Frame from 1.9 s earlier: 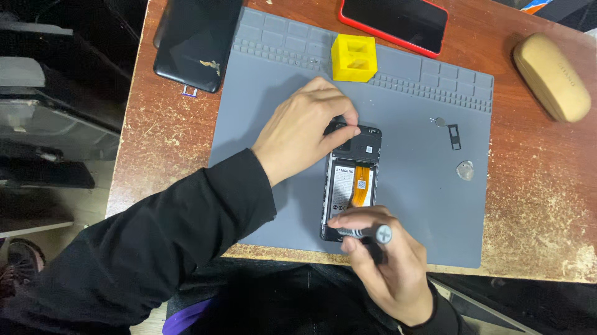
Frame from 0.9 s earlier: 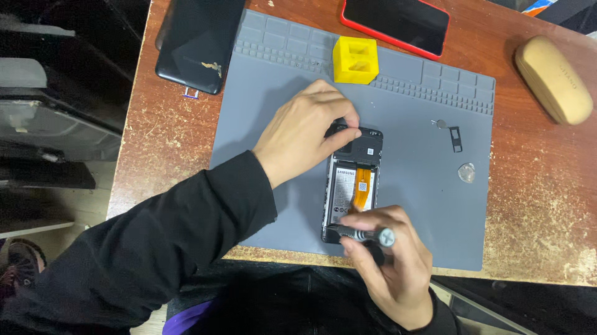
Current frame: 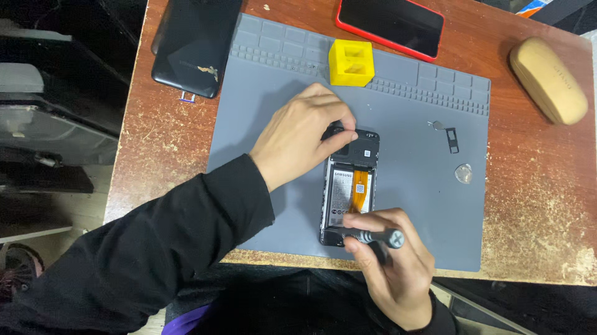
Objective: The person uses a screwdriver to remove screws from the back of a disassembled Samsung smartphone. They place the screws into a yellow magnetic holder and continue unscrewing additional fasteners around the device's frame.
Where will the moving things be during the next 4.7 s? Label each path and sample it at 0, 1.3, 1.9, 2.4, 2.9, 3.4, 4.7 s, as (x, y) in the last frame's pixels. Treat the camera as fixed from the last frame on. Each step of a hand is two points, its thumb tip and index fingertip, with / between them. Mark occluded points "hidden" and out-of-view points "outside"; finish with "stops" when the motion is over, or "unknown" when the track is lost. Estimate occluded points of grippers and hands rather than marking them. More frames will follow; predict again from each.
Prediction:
black and grey precision screwdriver: (368, 236) (424, 144) (374, 252) (373, 255) (372, 257) (372, 257) (364, 251)
left hand: (354, 136)/(346, 133) (353, 123)/(353, 118) (357, 129)/(353, 128) stops
right hand: (349, 238)/(362, 226) (411, 146)/(408, 141) (356, 253)/(364, 242) (353, 256)/(361, 243) (355, 257)/(360, 244) (353, 256)/(357, 243) (345, 256)/(344, 241)

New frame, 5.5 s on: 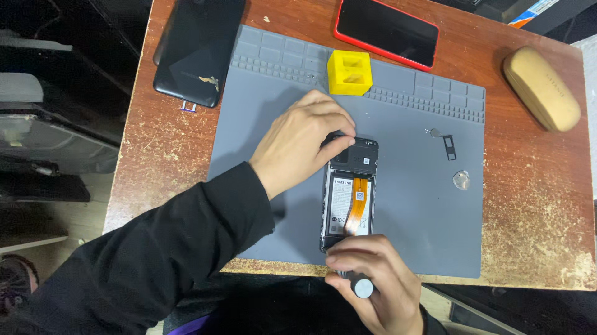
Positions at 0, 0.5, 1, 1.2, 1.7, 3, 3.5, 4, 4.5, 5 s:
black and grey precision screwdriver: (354, 278) (361, 268) (360, 259) (358, 273) (364, 267) (365, 270) (384, 257) (377, 261) (394, 264) (391, 270)
left hand: (352, 140)/(349, 137) (350, 196)/(350, 184) (328, 252)/(328, 239) (331, 261)/(327, 242) (329, 256)/(326, 241) (328, 252)/(326, 242) (329, 253)/(327, 240) stops
right hand: (330, 274)/(333, 259) (348, 269)/(340, 247) (342, 263)/(346, 239) (335, 269)/(340, 255) (341, 268)/(346, 249) (337, 268)/(345, 251) (365, 256)/(374, 247) (358, 258)/(368, 247) (376, 259)/(383, 251) (370, 264)/(381, 255)

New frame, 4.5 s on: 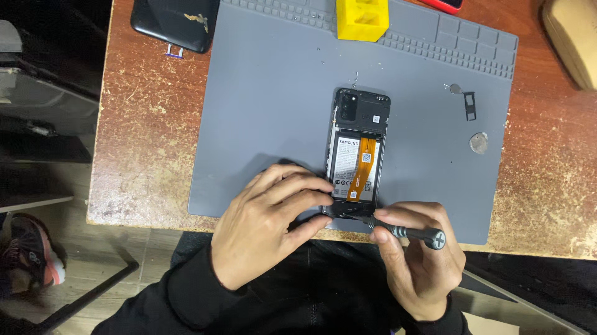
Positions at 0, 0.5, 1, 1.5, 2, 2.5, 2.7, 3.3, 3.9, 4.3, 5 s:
black and grey precision screwdriver: (399, 231) (395, 237) (387, 238) (387, 237) (394, 239) (388, 230) (391, 238) (391, 232) (390, 240) (387, 232) (424, 233)
right hand: (379, 225)/(388, 217) (373, 230)/(386, 220) (367, 239)/(370, 224) (370, 239)/(372, 223) (366, 234)/(397, 219) (371, 235)/(381, 221) (367, 236)/(372, 223) (373, 236)/(381, 220) (363, 236)/(373, 218) (369, 235)/(381, 219) (411, 230)/(413, 221)

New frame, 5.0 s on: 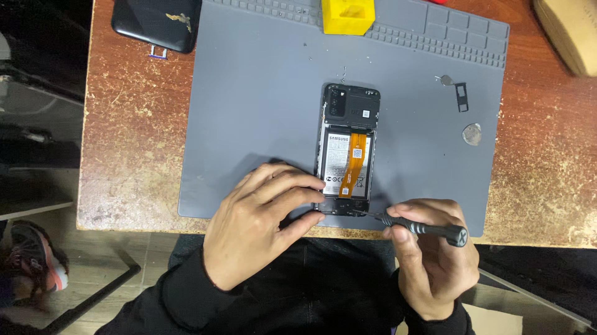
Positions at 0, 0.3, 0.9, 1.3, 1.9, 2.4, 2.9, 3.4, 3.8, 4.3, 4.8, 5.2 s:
black and grey precision screwdriver: (415, 227) (416, 233) (404, 235) (403, 235) (397, 233) (394, 231) (395, 231) (394, 233) (396, 235) (397, 242) (397, 229) (399, 223)
right hand: (402, 225)/(404, 216) (397, 229)/(404, 220) (383, 229)/(391, 220) (383, 230)/(392, 221) (380, 235)/(385, 221) (378, 234)/(389, 219) (378, 234)/(392, 216) (374, 235)/(382, 221) (375, 235)/(382, 219) (366, 234)/(379, 220) (379, 233)/(390, 213) (381, 231)/(391, 212)

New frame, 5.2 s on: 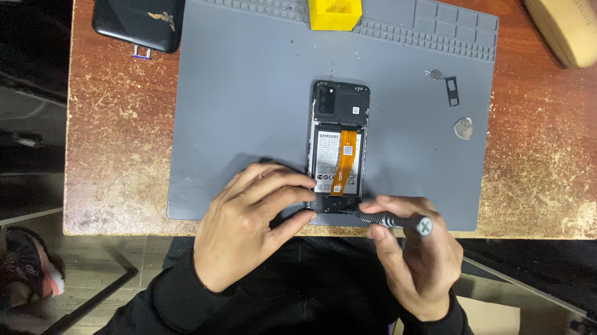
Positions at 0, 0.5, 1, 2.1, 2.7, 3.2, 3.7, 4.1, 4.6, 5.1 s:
black and grey precision screwdriver: (390, 220) (384, 224) (420, 221) (419, 223) (411, 227) (407, 233) (404, 228) (400, 227) (407, 226) (406, 225)
right hand: (372, 228)/(382, 209) (367, 230)/(373, 208) (402, 226)/(411, 209) (402, 220)/(416, 213) (397, 225)/(405, 216) (393, 235)/(390, 218) (386, 230)/(397, 211) (385, 232)/(396, 217) (391, 228)/(401, 212) (392, 227)/(402, 214)

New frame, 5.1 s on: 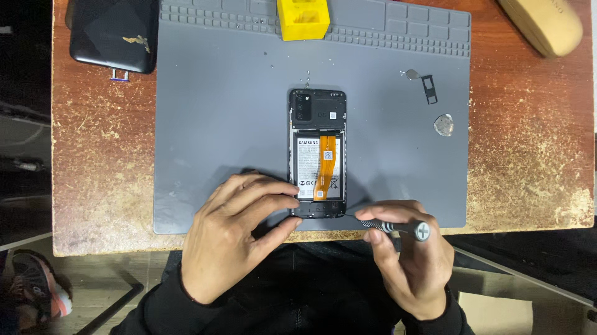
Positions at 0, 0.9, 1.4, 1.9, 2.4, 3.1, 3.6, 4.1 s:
black and grey precision screwdriver: (387, 226) (386, 231) (385, 238) (387, 235) (385, 227) (388, 233) (388, 225) (399, 224)
right hand: (374, 229)/(383, 215) (371, 231)/(376, 218) (360, 235)/(370, 220) (362, 231)/(372, 215) (367, 232)/(380, 218) (363, 231)/(373, 216) (372, 231)/(379, 216) (394, 227)/(397, 214)

